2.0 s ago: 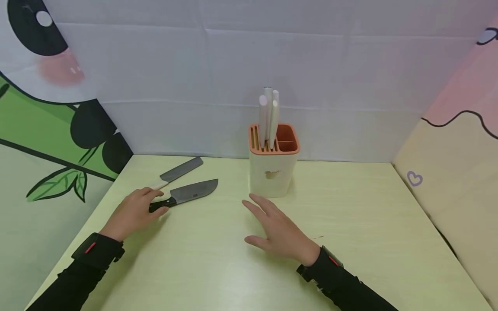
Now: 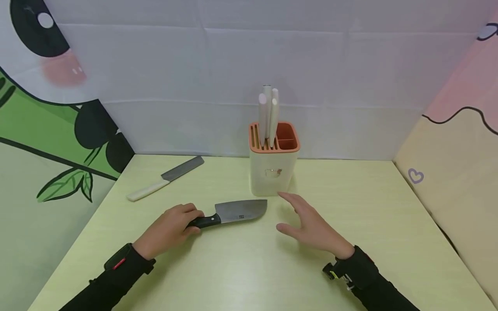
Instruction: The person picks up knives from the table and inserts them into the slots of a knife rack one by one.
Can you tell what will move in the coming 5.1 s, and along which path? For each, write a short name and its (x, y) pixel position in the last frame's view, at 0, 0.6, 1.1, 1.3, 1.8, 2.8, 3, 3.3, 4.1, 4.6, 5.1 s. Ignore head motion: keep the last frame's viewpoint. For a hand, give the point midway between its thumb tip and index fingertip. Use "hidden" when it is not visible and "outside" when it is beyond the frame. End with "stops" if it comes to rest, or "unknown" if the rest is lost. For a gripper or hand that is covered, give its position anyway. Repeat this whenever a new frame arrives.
black-handled cleaver knife: (226, 213) (265, 216) (280, 218) (282, 218) (281, 218) (277, 219) (277, 219) (278, 219) (276, 215) (273, 211) (276, 201)
left hand: (194, 225) (233, 224) (249, 225) (251, 225) (252, 223) (226, 178) (224, 179) (224, 179) (222, 177) (218, 182) (220, 183)
right hand: (270, 209) (278, 207) (281, 206) (282, 205) (280, 206) (247, 222) (245, 224) (245, 223) (247, 217) (251, 205) (260, 190)

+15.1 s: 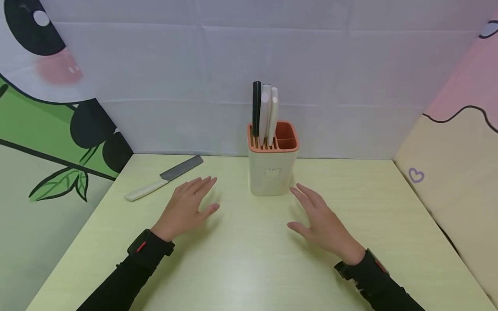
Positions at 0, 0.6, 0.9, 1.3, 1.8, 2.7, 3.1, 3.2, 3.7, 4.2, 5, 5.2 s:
white-handled knife with rectangular blade: (166, 176) (166, 176) (166, 176) (164, 177) (163, 179) (197, 210) (222, 217) (232, 216) (258, 218) (264, 218) stops
left hand: (208, 193) (166, 180) (151, 182) (145, 187) (144, 193) (170, 223) (195, 227) (205, 226) (231, 225) (238, 225) (238, 213) (234, 200)
right hand: (282, 207) (259, 220) (251, 227) (249, 228) (255, 224) (274, 212) (281, 205) (284, 203) (290, 199) (291, 199) (285, 201) (274, 204)

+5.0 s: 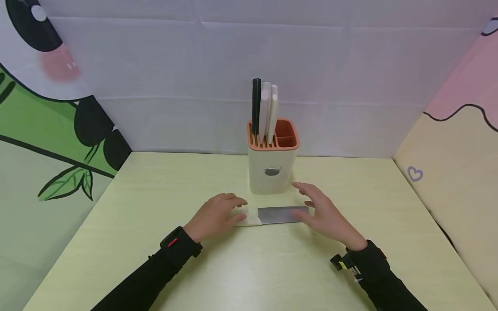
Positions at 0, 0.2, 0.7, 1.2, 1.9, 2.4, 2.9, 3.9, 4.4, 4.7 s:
white-handled knife with rectangular blade: (265, 216) (265, 216) (265, 216) (268, 209) (268, 209) (268, 203) (272, 185) (272, 169) stops
left hand: (238, 211) (233, 198) (219, 177) (216, 176) (213, 175) (207, 171) (213, 169) (241, 144) (260, 133) (268, 135)
right hand: (284, 199) (274, 202) (251, 206) (239, 216) (238, 212) (240, 204) (252, 177) (263, 155) stops

